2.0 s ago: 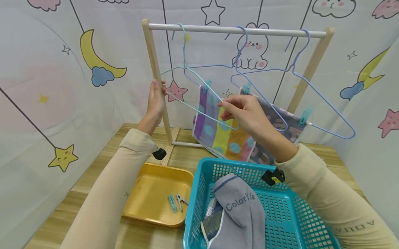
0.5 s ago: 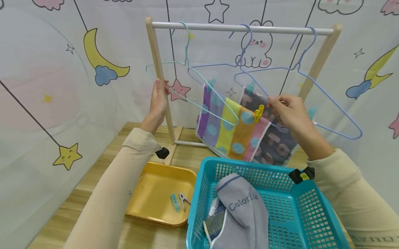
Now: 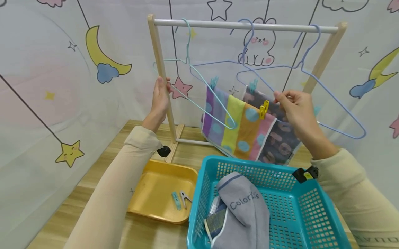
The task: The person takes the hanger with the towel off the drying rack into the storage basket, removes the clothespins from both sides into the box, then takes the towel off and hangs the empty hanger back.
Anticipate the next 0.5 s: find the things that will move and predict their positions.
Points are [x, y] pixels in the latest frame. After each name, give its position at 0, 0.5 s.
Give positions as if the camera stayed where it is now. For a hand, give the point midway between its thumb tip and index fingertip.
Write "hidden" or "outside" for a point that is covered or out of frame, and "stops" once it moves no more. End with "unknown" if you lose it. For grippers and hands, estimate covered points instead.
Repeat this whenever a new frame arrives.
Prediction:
blue wire hanger: [242, 64] [250, 53]
rainbow striped towel with dots: [236, 125] [245, 120]
teal clothespin: [213, 84] [217, 76]
yellow clothespin: [264, 109] [274, 102]
right hand: [269, 98] [280, 89]

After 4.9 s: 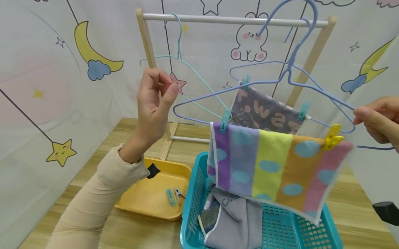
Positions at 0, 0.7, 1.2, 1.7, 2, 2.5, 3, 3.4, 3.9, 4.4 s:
blue wire hanger: [286, 82] [271, 90] [270, 94] [269, 96] [266, 96] [271, 94] [276, 93] stops
rainbow striped towel with dots: [272, 168] [262, 168] [261, 169] [260, 170] [260, 167] [262, 167] stops
teal clothespin: [225, 120] [218, 121] [217, 126] [214, 137] [211, 137] [189, 130] [174, 133] [162, 138] [155, 144] [155, 165]
yellow clothespin: [332, 138] [315, 140] [313, 144] [311, 145] [307, 143] [312, 143] [314, 143] stops
left hand: [172, 87] [215, 120] [219, 128] [217, 133] [210, 132] [190, 127] [175, 130] [164, 134] [158, 142] [156, 150]
right hand: [348, 114] [330, 121] [325, 124] [323, 126] [320, 127] [324, 126] [327, 126] stops

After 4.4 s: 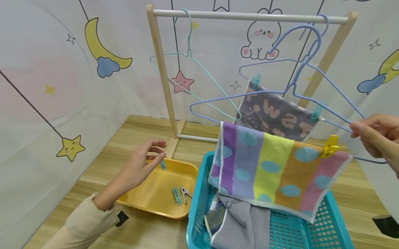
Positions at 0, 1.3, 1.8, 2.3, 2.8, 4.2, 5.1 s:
blue wire hanger: [291, 93] [282, 95] [280, 95] [277, 96] [280, 97] stops
rainbow striped towel with dots: [274, 168] [272, 171] [272, 178] [270, 181] [270, 183] [266, 173] [268, 171]
yellow clothespin: [330, 146] [322, 147] [320, 147] [320, 145] [320, 151] [304, 144] [301, 135]
left hand: [164, 148] [256, 149] [305, 144] [322, 147] [320, 153] [300, 140] [298, 137]
right hand: [347, 130] [336, 131] [335, 131] [333, 130] [334, 132] stops

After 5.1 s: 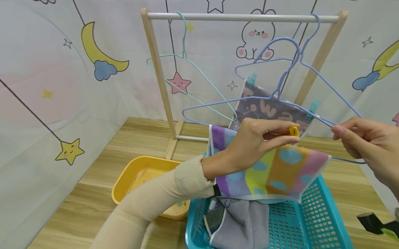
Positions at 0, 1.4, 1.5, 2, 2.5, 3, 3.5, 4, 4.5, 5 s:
blue wire hanger: [276, 99] [287, 100] [287, 100] [288, 101] [289, 101] [290, 101] [289, 101] [289, 102] [286, 101] [284, 102]
yellow clothespin: [294, 133] [209, 132] [203, 133] [182, 140] [168, 145] [161, 150] [162, 152] [172, 184] [172, 184] hidden
left hand: [291, 135] [210, 134] [204, 134] [183, 139] [170, 145] [164, 150] [164, 152] [169, 149] [201, 141] [240, 140]
right hand: [328, 133] [336, 137] [336, 137] [336, 137] [338, 139] [339, 139] [338, 140] [337, 140] [335, 138] [335, 136]

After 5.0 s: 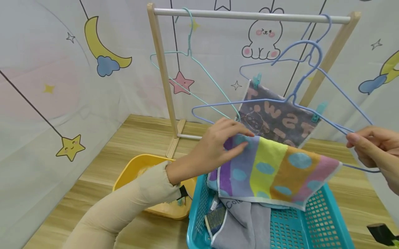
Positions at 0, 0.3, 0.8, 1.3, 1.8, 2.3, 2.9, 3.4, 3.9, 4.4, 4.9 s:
blue wire hanger: [291, 103] [291, 103] [290, 105] [294, 103] [288, 105] [279, 118] [280, 128] [284, 135] [294, 132] [297, 126] [298, 123]
rainbow striped towel with dots: [268, 169] [268, 170] [269, 171] [272, 171] [271, 175] [277, 176] [269, 167] [261, 167] [257, 174] [243, 204] [243, 204]
left hand: [246, 140] [261, 141] [262, 146] [266, 140] [268, 138] [267, 134] [262, 123] [263, 118] [266, 122] [262, 125] [238, 116]
right hand: [343, 139] [345, 140] [345, 143] [344, 142] [336, 144] [327, 153] [324, 161] [325, 168] [336, 167] [339, 164] [338, 161]

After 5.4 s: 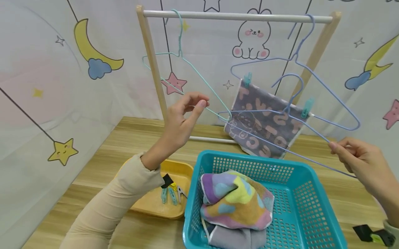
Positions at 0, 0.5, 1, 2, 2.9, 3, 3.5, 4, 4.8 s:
blue wire hanger: [286, 113] [288, 109] [287, 107] [286, 104] [279, 60] [275, 55] [255, 48] [241, 58] [238, 59]
left hand: [203, 102] [173, 87] [149, 71] [155, 70] stops
right hand: [324, 149] [325, 146] [324, 143] [324, 139] [319, 100] [316, 93] [292, 84] [275, 94] [320, 83]

